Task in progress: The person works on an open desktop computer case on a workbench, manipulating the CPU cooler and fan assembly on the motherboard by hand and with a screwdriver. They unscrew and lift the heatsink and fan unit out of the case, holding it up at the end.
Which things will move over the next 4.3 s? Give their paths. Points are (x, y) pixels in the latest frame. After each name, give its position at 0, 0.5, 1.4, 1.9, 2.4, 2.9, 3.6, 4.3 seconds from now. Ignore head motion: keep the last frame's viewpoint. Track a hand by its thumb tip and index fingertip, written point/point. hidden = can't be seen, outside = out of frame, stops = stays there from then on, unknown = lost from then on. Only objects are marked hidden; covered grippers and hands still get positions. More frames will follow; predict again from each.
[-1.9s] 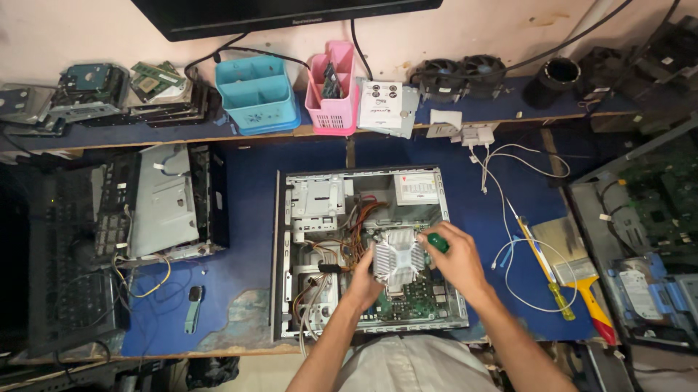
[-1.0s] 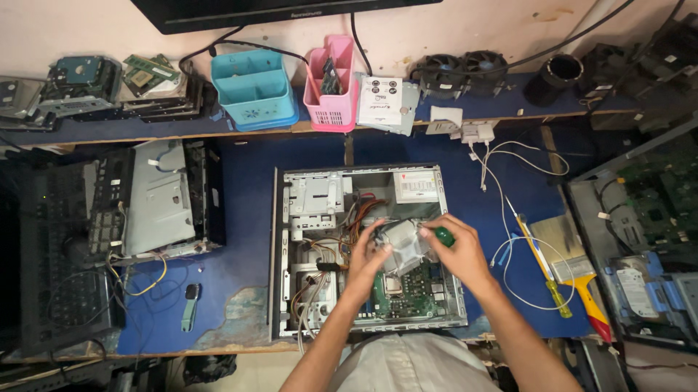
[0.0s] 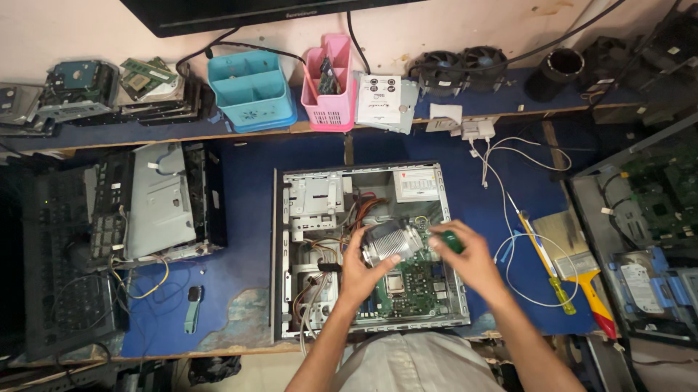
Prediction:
CPU cooler with fan and heatsink: (390, 242) (412, 244) (402, 247) (409, 246) (408, 245) (402, 244) stops
left hand: (398, 258)/(380, 228) (400, 275)/(428, 260) (394, 255)/(381, 220) (397, 265)/(387, 218) (396, 255)/(387, 220) (410, 258)/(380, 215) (399, 244)/(379, 214) (385, 235)/(380, 215)

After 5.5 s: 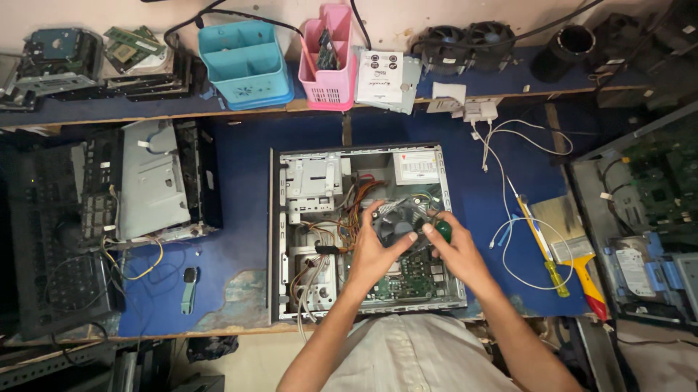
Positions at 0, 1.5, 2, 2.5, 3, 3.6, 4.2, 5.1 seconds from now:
green-handled screwdriver: (442, 232) (438, 228) (440, 226) (442, 229) (444, 228) (443, 228) (443, 228) (438, 260)
left hand: (411, 235)/(383, 200) (405, 236)/(380, 198) (401, 231)/(382, 197) (392, 228)/(384, 196) (403, 240)/(381, 195) (403, 240)/(382, 195) (401, 231)/(384, 195) (353, 208)/(391, 203)
right hand: (427, 227)/(428, 217) (423, 226)/(426, 215) (425, 221)/(427, 214) (423, 226)/(427, 213) (431, 223)/(428, 215) (429, 223)/(428, 214) (429, 223)/(428, 214) (411, 259)/(411, 226)

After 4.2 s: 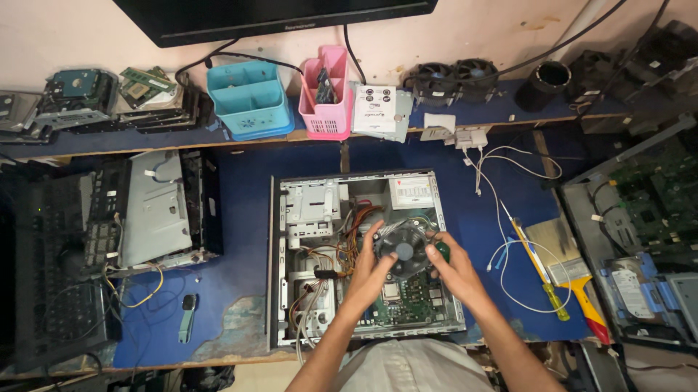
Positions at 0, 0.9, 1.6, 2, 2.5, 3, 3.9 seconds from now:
CPU cooler with fan and heatsink: (404, 249) (386, 246) (403, 267) (400, 261) (405, 263) (410, 259) (370, 253)
green-handled screwdriver: (441, 253) (436, 283) (454, 260) (447, 255) (460, 263) (465, 261) (488, 252)
left hand: (399, 256)/(381, 220) (351, 233)/(388, 228) (381, 271)/(388, 236) (374, 257)/(374, 229) (380, 282)/(378, 243) (379, 286)/(385, 257) (360, 278)/(342, 249)
right hand: (427, 247)/(426, 238) (410, 283)/(408, 250) (429, 268)/(423, 250) (422, 257)/(419, 259) (431, 282)/(427, 248) (446, 276)/(427, 238) (479, 246)/(481, 234)

